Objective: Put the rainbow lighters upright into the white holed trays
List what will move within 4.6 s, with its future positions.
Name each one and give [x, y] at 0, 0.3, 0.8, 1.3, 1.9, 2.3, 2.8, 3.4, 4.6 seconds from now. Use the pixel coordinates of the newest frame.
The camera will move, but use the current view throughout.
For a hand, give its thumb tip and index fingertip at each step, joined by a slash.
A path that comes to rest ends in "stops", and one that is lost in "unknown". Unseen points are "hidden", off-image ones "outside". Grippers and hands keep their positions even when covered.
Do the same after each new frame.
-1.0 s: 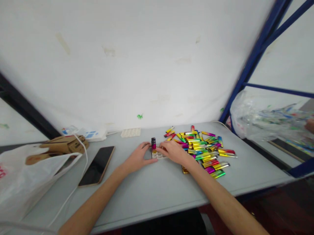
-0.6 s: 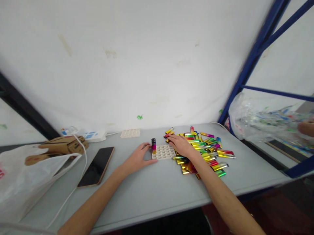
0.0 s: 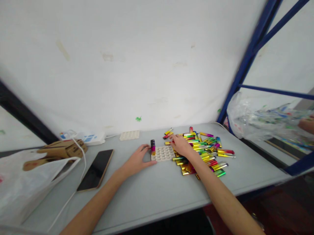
red and gold lighter: [169, 142] [171, 139] [171, 137] [170, 141] [167, 143] [157, 152] [154, 152] stops
right hand: [172, 142]/[170, 140] [172, 141]/[170, 139] [166, 130]/[168, 139] [165, 131]/[167, 143] [163, 133]/[160, 142] [154, 149]/[158, 152] [151, 154]/[157, 155] [178, 139]/[180, 138] [167, 130]/[168, 141]

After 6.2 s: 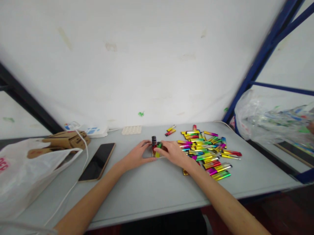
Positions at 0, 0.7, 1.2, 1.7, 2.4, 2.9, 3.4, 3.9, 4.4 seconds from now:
silver and gold lighter: [171, 128] [171, 128] [171, 129] [171, 138] [169, 136] [170, 139] [167, 140] [165, 139] [160, 143]
red and gold lighter: [170, 133] [170, 133] [170, 133] [165, 142] hidden hidden hidden hidden hidden
right hand: [153, 150]/[158, 153] [152, 155]/[156, 150] [169, 130]/[166, 127] [172, 137]/[173, 140] [166, 129]/[167, 134] [168, 128]/[171, 141] [166, 131]/[168, 145] [165, 132]/[161, 140] [159, 141]/[159, 140]

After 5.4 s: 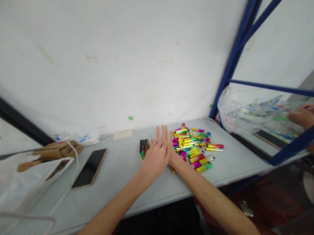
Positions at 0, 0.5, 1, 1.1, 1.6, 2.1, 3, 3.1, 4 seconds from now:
metallic gold rainbow lighter: hidden hidden [180, 132] [179, 132] [167, 131] [164, 136] [149, 147] stops
left hand: [166, 148]/[170, 142] [171, 146]/[173, 140] [135, 136]/[133, 135] [134, 139]/[135, 137] [147, 160]/[145, 141] [148, 161]/[145, 150] [148, 163]/[147, 149] stops
right hand: [156, 140]/[156, 127] [164, 135]/[164, 124] [180, 131]/[178, 132] [179, 131]/[177, 131] [165, 123]/[167, 134] [162, 127]/[166, 139] [151, 148]/[151, 148] [150, 148]/[151, 148] [176, 134]/[173, 131]

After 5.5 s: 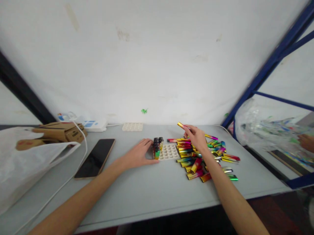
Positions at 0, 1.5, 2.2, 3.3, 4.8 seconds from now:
magenta and gold lighter: [183, 127] [171, 142] [161, 147] stops
right hand: [183, 127]/[182, 127] [165, 138]/[170, 145] [157, 150]/[161, 147] [175, 134]/[177, 133] [170, 134]/[174, 141]

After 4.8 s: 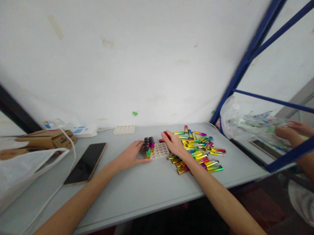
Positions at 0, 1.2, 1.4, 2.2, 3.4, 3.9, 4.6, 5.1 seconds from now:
red and gold lighter: [168, 136] [157, 147] [157, 148] [154, 150] stops
green and gold lighter: hidden hidden hidden hidden [176, 128] [170, 133] [167, 138] [158, 149]
right hand: [161, 133]/[165, 140] [154, 150]/[159, 152] [154, 151]/[158, 151] [171, 141]/[168, 137] [173, 126]/[172, 128] [166, 128]/[166, 137] [165, 130]/[162, 142] [154, 147]/[158, 147]

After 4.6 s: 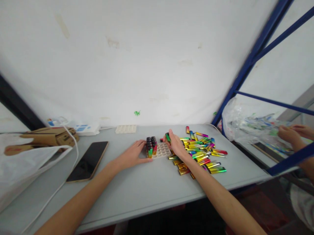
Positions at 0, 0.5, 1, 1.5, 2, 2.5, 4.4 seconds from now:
green and gold lighter: [168, 138] [160, 149] [157, 151] [155, 151] stops
right hand: [167, 130]/[163, 142] [155, 146]/[160, 147] [154, 152]/[159, 151] [164, 138]/[170, 144] [188, 167]/[184, 156] [180, 164]/[177, 149] [161, 129]/[165, 144]

